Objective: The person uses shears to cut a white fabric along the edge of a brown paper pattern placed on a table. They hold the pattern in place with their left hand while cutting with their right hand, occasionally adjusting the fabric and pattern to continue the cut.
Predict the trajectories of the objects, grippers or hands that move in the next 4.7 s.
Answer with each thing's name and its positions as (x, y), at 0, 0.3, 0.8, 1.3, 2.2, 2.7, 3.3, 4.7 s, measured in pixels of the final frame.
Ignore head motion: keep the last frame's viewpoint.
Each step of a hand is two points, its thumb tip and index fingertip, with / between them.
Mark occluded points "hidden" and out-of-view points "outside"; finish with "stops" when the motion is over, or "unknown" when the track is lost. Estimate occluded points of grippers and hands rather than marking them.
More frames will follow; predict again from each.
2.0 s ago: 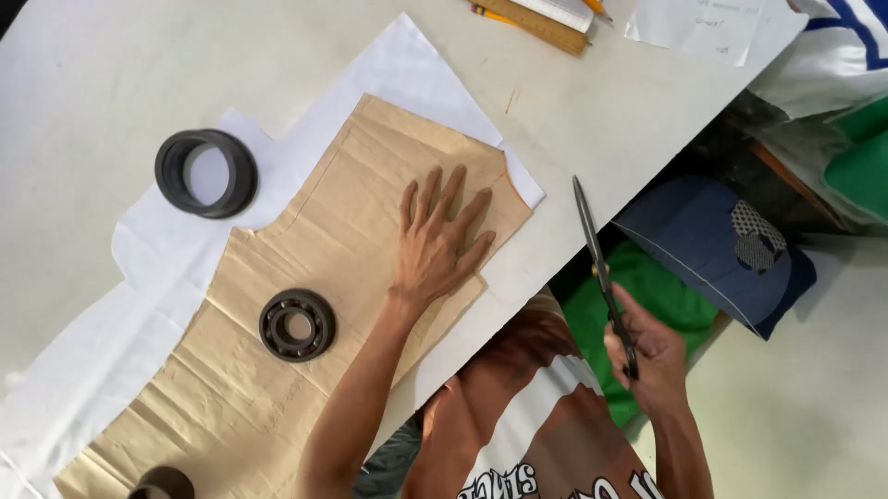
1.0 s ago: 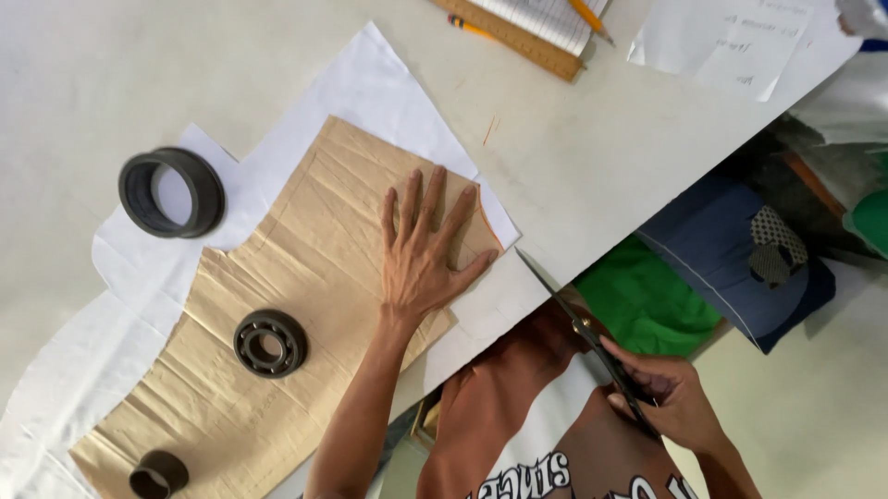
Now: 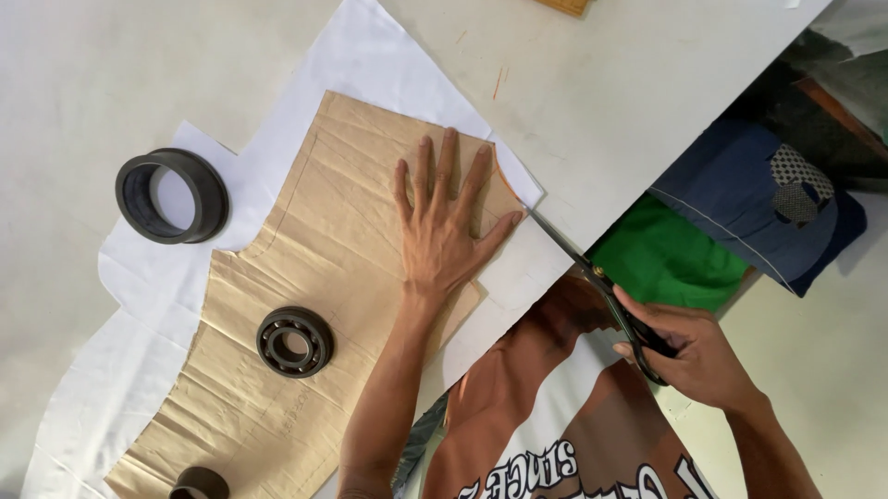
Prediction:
black tailor's shears: (595, 276) (593, 278) (586, 270) (583, 269) (561, 264) (553, 263) (543, 260) (526, 247)
left hand: (520, 210)/(488, 148) (519, 210)/(486, 147) (519, 210)/(488, 146) (520, 209)/(488, 146) (518, 209)/(490, 148) (516, 207)/(490, 146) (517, 206)/(492, 146) (499, 195)/(496, 143)
right hand: (619, 351)/(615, 286) (615, 353)/(611, 291) (604, 348)/(607, 282) (599, 347)/(602, 283) (566, 338)/(580, 277) (555, 335)/(571, 279) (539, 333)/(560, 274) (512, 317)/(537, 262)

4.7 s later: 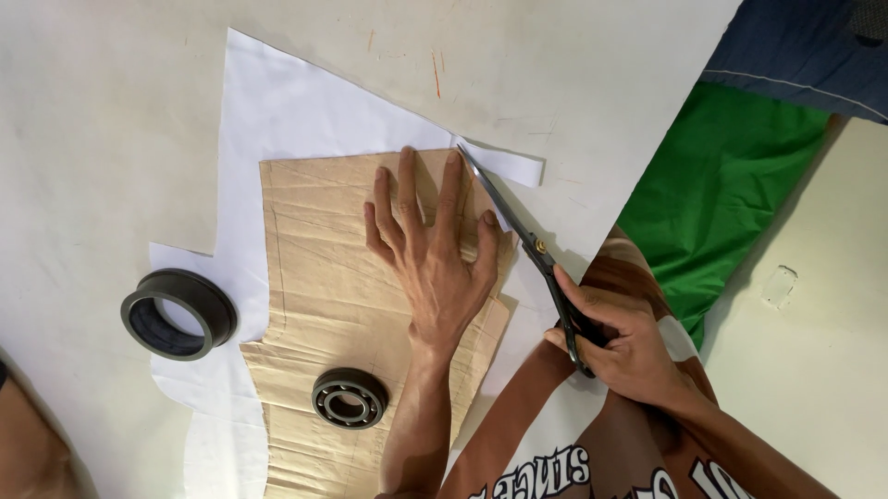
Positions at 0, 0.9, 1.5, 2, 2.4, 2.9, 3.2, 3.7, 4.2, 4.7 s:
black tailor's shears: (537, 251) (529, 245) (556, 231) (624, 189) (636, 163) (609, 136) (596, 132) (597, 129) (596, 126) (580, 124)
small white fabric scrap: (506, 165) (506, 165) (537, 162) (575, 152) stops
left hand: (482, 212)/(456, 157) (489, 212)/(456, 156) (494, 218)/(456, 162) (440, 187)/(443, 176) (450, 177)/(351, 170) (441, 185)/(351, 171) stops
right hand: (546, 334)/(555, 266) (535, 328)/(546, 264) (577, 317)/(581, 252) (677, 286)/(662, 195) (733, 231)/(679, 158) (710, 179)/(646, 129) (699, 181)/(637, 125) (699, 174)/(636, 119) (702, 172)/(636, 114) (689, 169)/(615, 115)

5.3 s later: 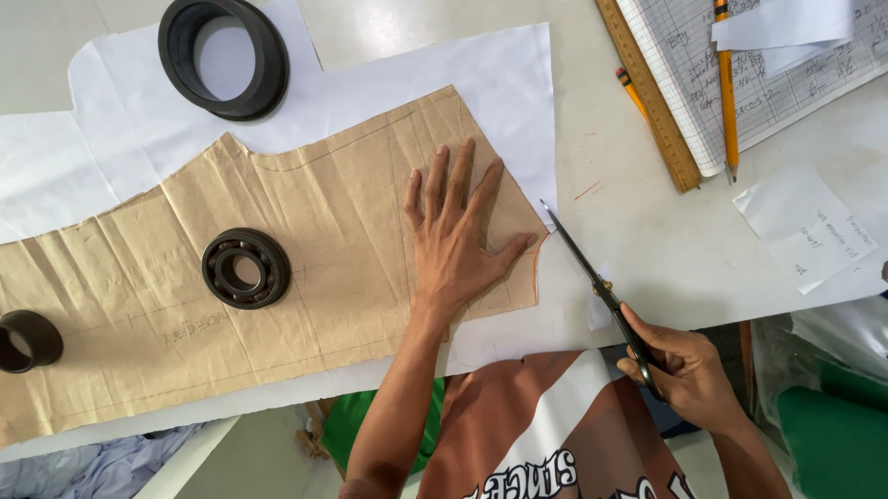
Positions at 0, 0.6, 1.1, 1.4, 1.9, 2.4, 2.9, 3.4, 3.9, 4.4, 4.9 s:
black tailor's shears: (601, 287) (597, 276) (591, 268) (587, 264) (579, 258) (569, 246) (563, 234) (555, 218) (546, 203) (547, 195) (542, 188)
left hand: (536, 231)/(503, 163) (533, 230)/(488, 159) (530, 231)/(487, 161) (532, 229)/(487, 161) (532, 228)/(487, 161) (532, 228)/(487, 160) (532, 229)/(489, 158) (531, 228)/(489, 158) (532, 225)/(488, 156) (466, 164)/(458, 121) (471, 161)/(455, 115)
right hand: (621, 367)/(623, 306) (621, 354)/(620, 294) (617, 345)/(612, 285) (611, 341)/(609, 280) (599, 335)/(601, 273) (592, 325)/(593, 264) (582, 312)/(584, 250) (575, 296)/(578, 233) (569, 280)/(569, 219) (567, 272)/(570, 215) (565, 265)/(565, 211)

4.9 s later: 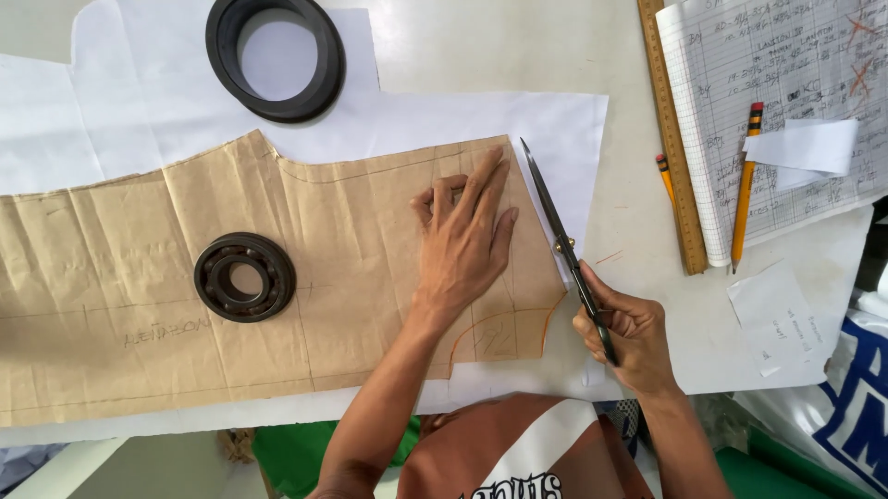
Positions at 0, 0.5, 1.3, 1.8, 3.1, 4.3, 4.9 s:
black tailor's shears: (563, 245) (558, 233) (558, 227) (601, 222) (667, 122) (640, 120) (621, 118)
right hand: (575, 323)/(582, 271) (569, 312)/(576, 260) (566, 305)/(575, 251) (656, 278)/(630, 240) (763, 145)/(698, 104) (741, 144)/(676, 102) (720, 145)/(653, 102)

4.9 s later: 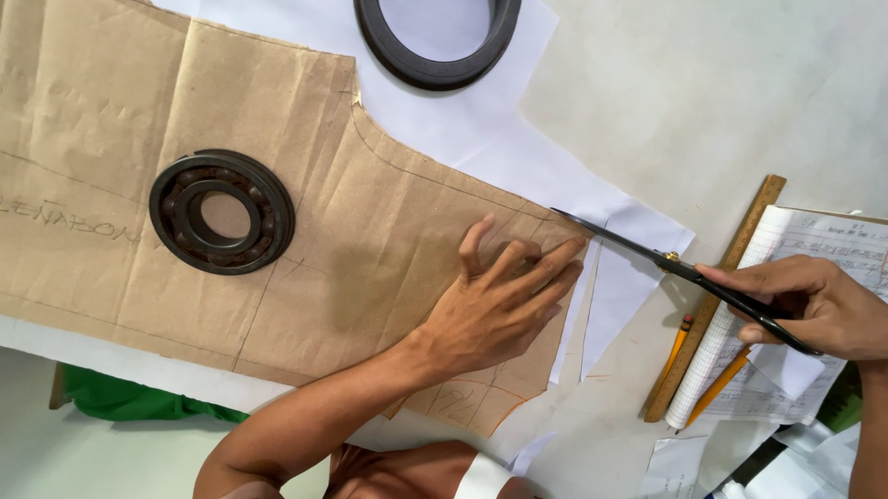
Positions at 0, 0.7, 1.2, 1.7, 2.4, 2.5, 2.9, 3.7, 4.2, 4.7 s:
black tailor's shears: (670, 262) (658, 256) (647, 252) (636, 246) (621, 237) (615, 236) (612, 232) (604, 225) (598, 221) (589, 215)
left hand: (558, 292)/(575, 267) (556, 286)/(570, 267) (556, 288)/(570, 266) (555, 287)/(569, 267) (548, 283)/(566, 265) (542, 281)/(563, 267) (544, 284)/(562, 266) (464, 243)/(456, 204) (451, 269)/(437, 209) (446, 267)/(434, 209)
right hand: (740, 341)/(706, 269) (725, 332)/(694, 263) (712, 327)/(678, 257) (703, 324)/(671, 251) (688, 320)/(654, 243) (682, 317)/(648, 243) (676, 313)/(642, 236) (667, 298)/(637, 231) (665, 300)/(632, 226) (661, 294)/(625, 220)

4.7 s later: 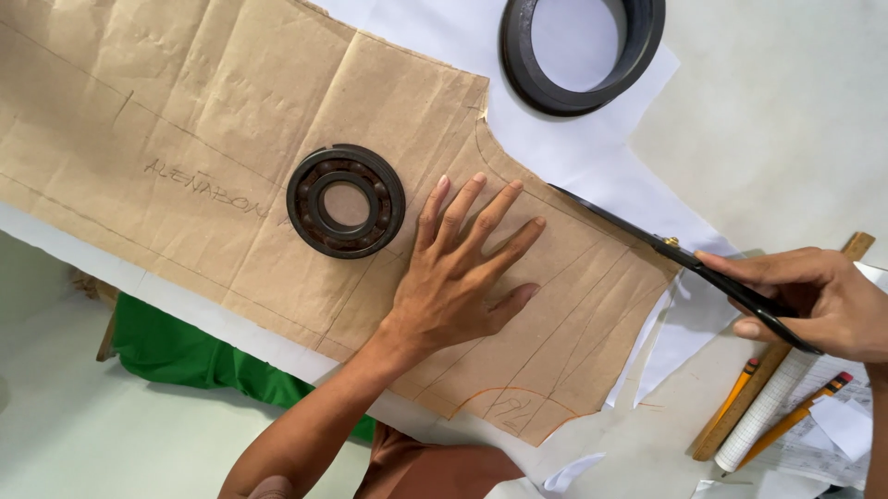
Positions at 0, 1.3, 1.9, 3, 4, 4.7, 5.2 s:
black tailor's shears: (669, 248) (637, 236) (627, 230) (599, 240) (570, 251) (560, 252) (540, 258)
left hand: (540, 278)/(542, 223) (537, 280)/(541, 223) (533, 287)/(539, 228) (496, 198)/(473, 153) (477, 181)/(466, 141) (466, 171)/(466, 140) (463, 164)/(472, 128)
right hand: (736, 333)/(706, 257) (687, 322)/(665, 250) (675, 317)/(655, 242) (634, 328)/(622, 256) (577, 345)/(588, 267) (560, 346)/(582, 267) (530, 348)/(553, 277)

